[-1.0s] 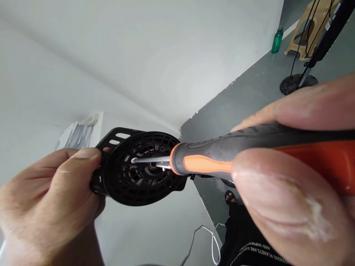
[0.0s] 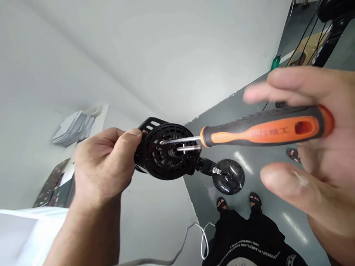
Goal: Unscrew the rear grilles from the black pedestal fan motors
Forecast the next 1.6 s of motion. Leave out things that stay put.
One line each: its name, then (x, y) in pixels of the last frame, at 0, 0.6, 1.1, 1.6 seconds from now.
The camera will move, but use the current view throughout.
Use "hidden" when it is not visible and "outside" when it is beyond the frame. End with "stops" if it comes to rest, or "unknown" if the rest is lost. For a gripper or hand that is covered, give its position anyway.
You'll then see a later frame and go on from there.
orange and black screwdriver: (250, 130) (248, 120) (268, 139) hidden
small silver screw: (162, 143) (152, 151) (162, 150) hidden

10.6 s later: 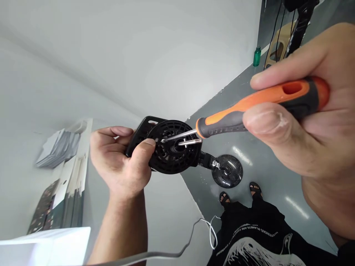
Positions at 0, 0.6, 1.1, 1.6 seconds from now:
orange and black screwdriver: (244, 114) hidden (255, 118) (250, 113)
small silver screw: (163, 140) hidden (163, 141) (173, 137)

